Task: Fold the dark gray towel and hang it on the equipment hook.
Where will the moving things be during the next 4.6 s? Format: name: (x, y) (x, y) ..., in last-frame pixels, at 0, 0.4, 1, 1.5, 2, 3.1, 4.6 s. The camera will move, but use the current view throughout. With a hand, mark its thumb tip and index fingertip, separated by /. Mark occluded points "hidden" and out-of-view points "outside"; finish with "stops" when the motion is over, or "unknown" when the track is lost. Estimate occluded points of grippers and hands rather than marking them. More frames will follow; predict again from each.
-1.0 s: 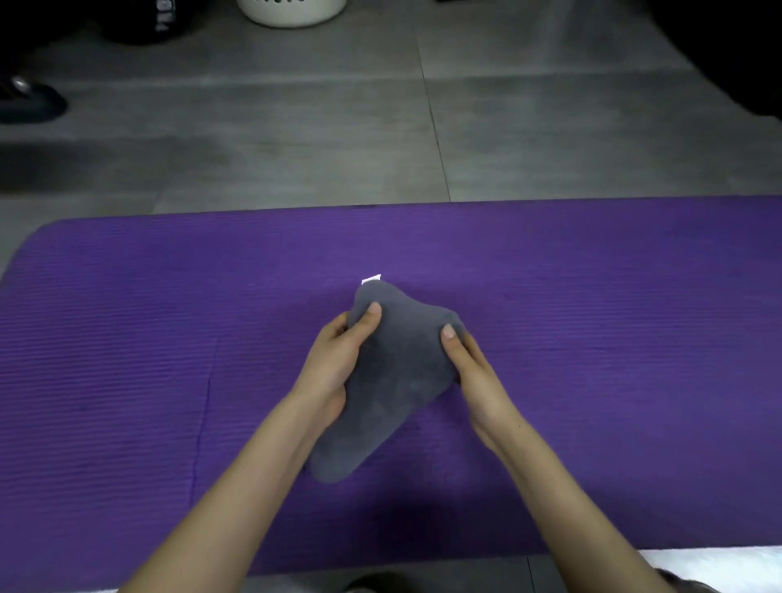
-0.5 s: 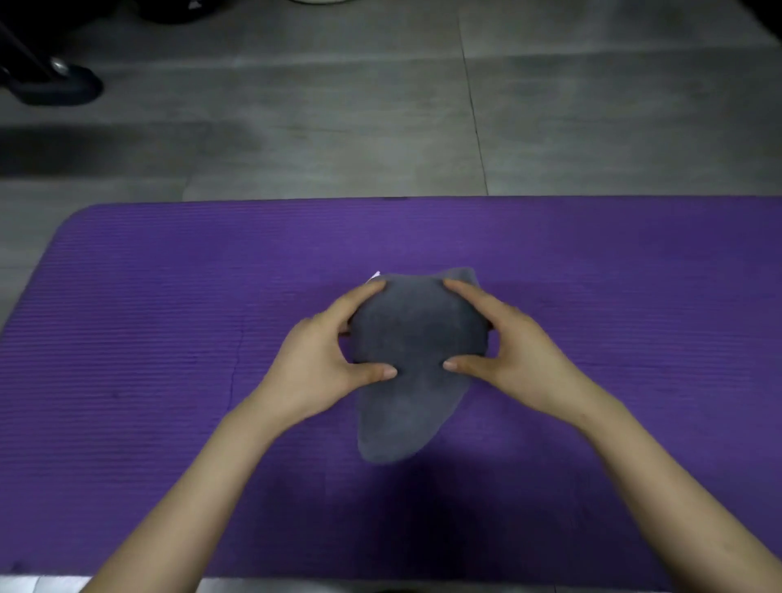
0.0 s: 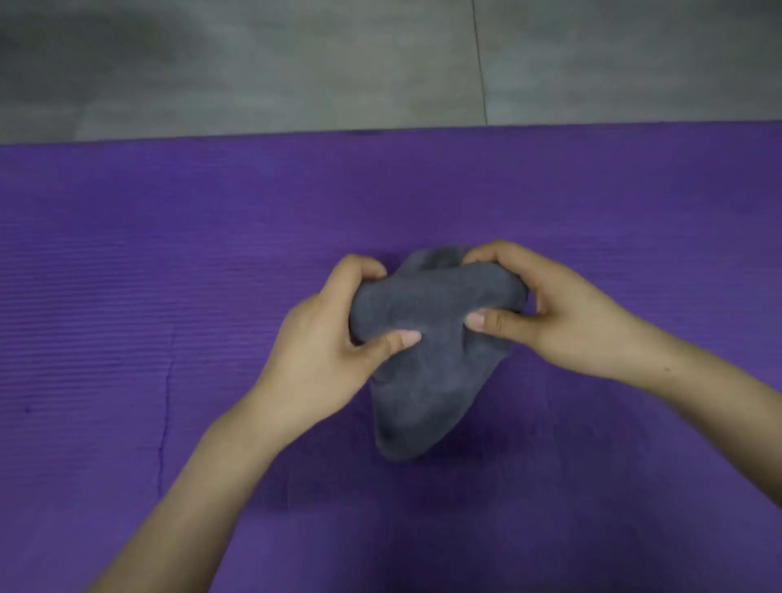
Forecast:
dark gray towel: (434, 340) (747, 409) hidden hidden hidden hidden hidden
left hand: (424, 334)/(391, 281) (645, 464)/(608, 315) unknown
right hand: (462, 315)/(453, 276) outside unknown

